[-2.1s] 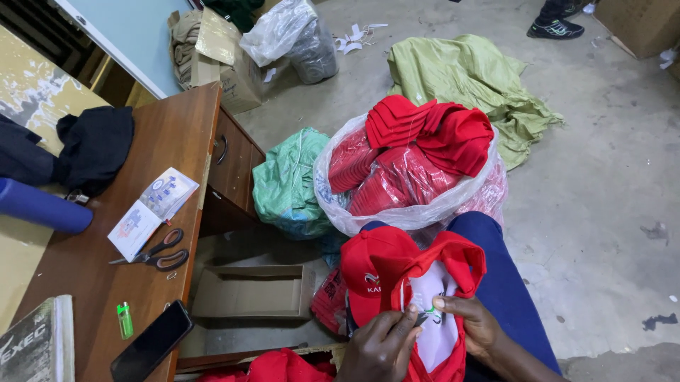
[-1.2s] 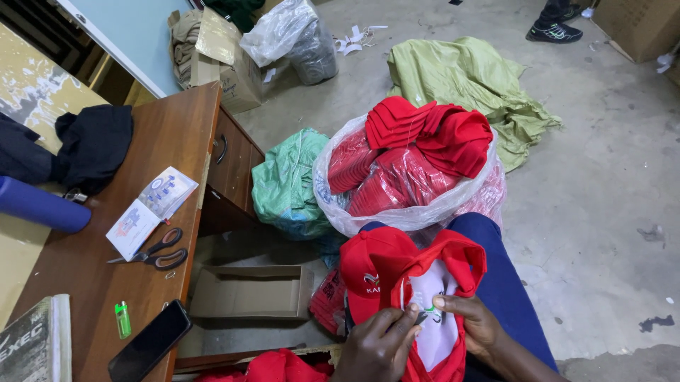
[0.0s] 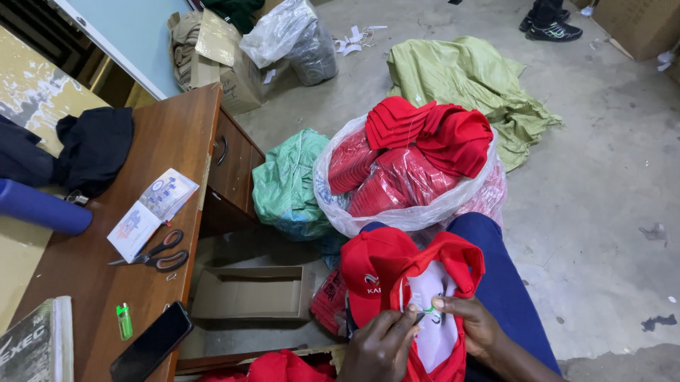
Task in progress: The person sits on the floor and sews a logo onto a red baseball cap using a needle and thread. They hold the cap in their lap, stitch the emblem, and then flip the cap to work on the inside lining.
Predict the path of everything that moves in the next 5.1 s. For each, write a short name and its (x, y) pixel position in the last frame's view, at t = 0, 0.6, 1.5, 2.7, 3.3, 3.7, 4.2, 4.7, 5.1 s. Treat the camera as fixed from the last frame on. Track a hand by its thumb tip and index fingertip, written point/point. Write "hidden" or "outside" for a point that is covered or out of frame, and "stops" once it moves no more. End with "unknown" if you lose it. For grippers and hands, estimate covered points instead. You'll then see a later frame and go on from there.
red baseball cap with KANU logo: (433, 306) (434, 305) (431, 305) (431, 306) (433, 304) (430, 305) (429, 306) (427, 304) (410, 302)
small thread snips: (419, 316) (421, 321) (418, 317) (418, 318) (420, 317) (414, 316) (414, 317) (405, 322) (397, 325)
left hand: (415, 327)/(414, 305) (420, 329)/(415, 307) (419, 328)/(415, 307) (418, 328)/(415, 308) (417, 329)/(416, 309) (413, 328)/(410, 305) (413, 327)/(410, 306) (379, 309)/(374, 287) (362, 295)/(362, 269)
right hand: (433, 306)/(422, 300) (432, 303)/(423, 286) (428, 302)/(426, 278) (429, 303)/(420, 292) (434, 303)/(417, 302) (433, 298)/(420, 282) (433, 300)/(422, 283) (427, 301)/(418, 283) (418, 299)/(417, 273)

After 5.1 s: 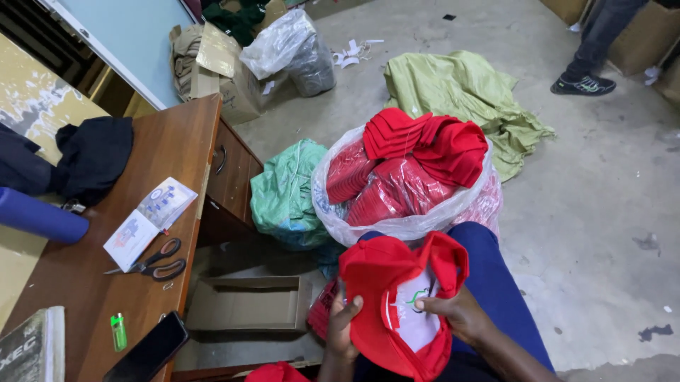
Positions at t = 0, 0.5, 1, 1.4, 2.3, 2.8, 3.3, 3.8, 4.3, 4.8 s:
red baseball cap with KANU logo: (409, 306) (384, 272) (419, 283) (409, 289) stops
small thread snips: (396, 328) (387, 333) (390, 326) (393, 320) (393, 313) stops
left hand: (361, 299)/(360, 274) (393, 324)/(394, 307) (389, 318)/(395, 291) (402, 328)/(382, 288) (398, 319)/(384, 294) (394, 319)/(385, 297) (396, 320)/(386, 295) (396, 322)/(390, 296) (398, 321)/(391, 295) (396, 319)/(385, 294)
right hand: (416, 303)/(415, 277) (427, 320)/(408, 274) (459, 320)/(424, 287) (441, 309)/(411, 279) (434, 320)/(413, 278) (434, 316)/(409, 277) (435, 317)/(411, 279) (438, 316)/(409, 277) (439, 319)/(412, 280) (441, 312)/(411, 273)

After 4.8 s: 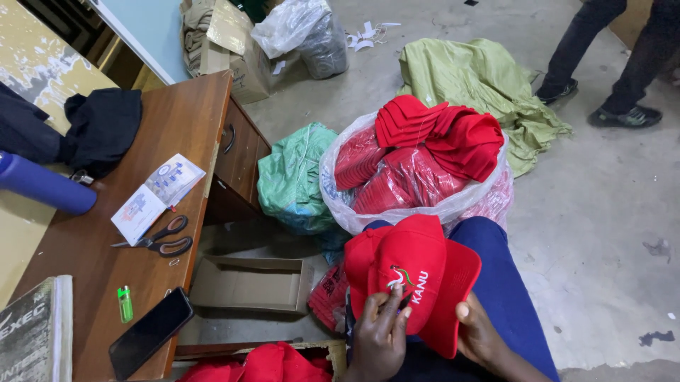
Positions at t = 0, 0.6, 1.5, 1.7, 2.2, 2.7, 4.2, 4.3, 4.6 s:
left hand: (407, 309)/(398, 284) (411, 311)/(405, 285) (411, 311)/(404, 287) (412, 312)/(405, 287) (412, 311)/(408, 288) (407, 310)/(400, 280) (391, 292)/(396, 294) (395, 291)/(396, 293) (384, 304)/(405, 286)
right hand: (459, 307)/(426, 265) (454, 312)/(426, 270) (453, 314)/(426, 273) (452, 314)/(427, 274) (455, 311)/(426, 275) (454, 311)/(425, 273) (449, 309)/(417, 279) stops

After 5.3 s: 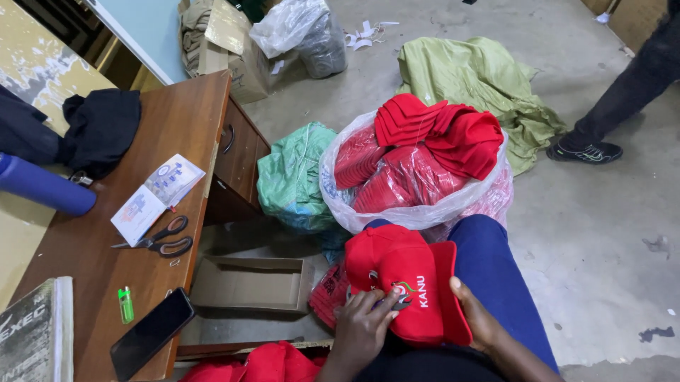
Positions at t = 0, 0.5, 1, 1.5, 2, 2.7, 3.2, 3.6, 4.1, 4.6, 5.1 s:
left hand: (393, 314)/(398, 289) (395, 313)/(400, 288) (396, 316)/(403, 293) (393, 316)/(405, 295) (394, 317)/(402, 296) (399, 316)/(402, 293) (398, 318)/(405, 296) (391, 315)/(408, 298) (396, 322)/(403, 302) stops
right hand: (451, 279)/(414, 277) (449, 285)/(412, 269) (450, 284)/(415, 275) (451, 282)/(415, 277) (449, 282)/(414, 277) (445, 297)/(407, 279) (444, 302)/(416, 277) (445, 302)/(416, 277) (451, 294)/(414, 278) (449, 295)/(413, 277) (446, 300)/(413, 279)

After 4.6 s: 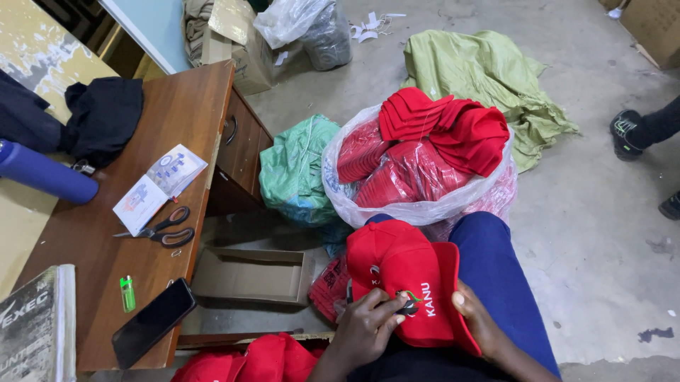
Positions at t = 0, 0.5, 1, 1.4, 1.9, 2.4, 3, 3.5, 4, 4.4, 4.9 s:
red baseball cap with KANU logo: (426, 292) (422, 293) (422, 293) (425, 295) (428, 292) (433, 289) (437, 279) (436, 279) (435, 278) (432, 280) (428, 281)
small thread snips: (406, 308) (409, 306) (408, 309) (400, 311) (394, 307) (395, 310) (393, 303) (390, 302) (392, 299) stops
left hand: (399, 316)/(406, 297) (389, 310)/(408, 299) (391, 310)/(408, 298) (393, 318)/(402, 299) (391, 312)/(396, 289) (395, 316)/(391, 291) (392, 309)/(393, 283) (388, 309)/(394, 285) (387, 306)/(395, 283) (388, 303)/(393, 282) (384, 303)/(389, 283)
right hand: (453, 293)/(416, 273) (450, 298)/(416, 275) (448, 307)/(417, 278) (454, 299)/(418, 272) (468, 287)/(425, 277) (484, 296)/(437, 276) (476, 342)/(445, 312) (477, 342)/(441, 291) (475, 338)/(439, 297) (471, 338)/(438, 288) (472, 333)/(437, 292)

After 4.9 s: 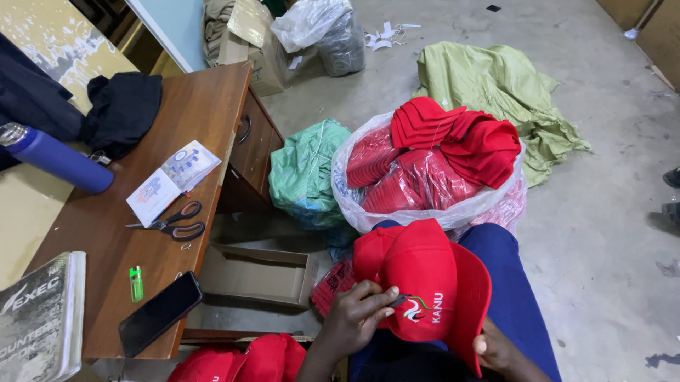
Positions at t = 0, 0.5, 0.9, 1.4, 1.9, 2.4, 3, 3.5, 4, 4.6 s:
red baseball cap with KANU logo: (435, 290) (432, 288) (416, 292) (417, 294) (416, 295) (417, 296) (416, 293) (418, 294) (420, 294) (424, 294)
small thread snips: (395, 301) (390, 300) (406, 305) (409, 310) (407, 306) (405, 306) (414, 317) (415, 316) (414, 313) (415, 319)
left hand: (390, 308)/(396, 288) (391, 304)/(396, 283) (404, 314)/(409, 292) (404, 318)/(409, 296) (404, 312)/(413, 298) (402, 311)/(412, 294) (413, 324)/(414, 301) (414, 324)/(417, 301) (410, 322)/(417, 302) (411, 329)/(418, 306)
right hand: (477, 344)/(443, 302) (464, 335)/(430, 288) (441, 316)/(416, 289) (441, 318)/(414, 289) (441, 321)/(415, 290) (444, 316)/(415, 288) (444, 307)/(418, 284) (446, 307)/(419, 286) (448, 306)/(420, 286) (451, 297)/(422, 283)

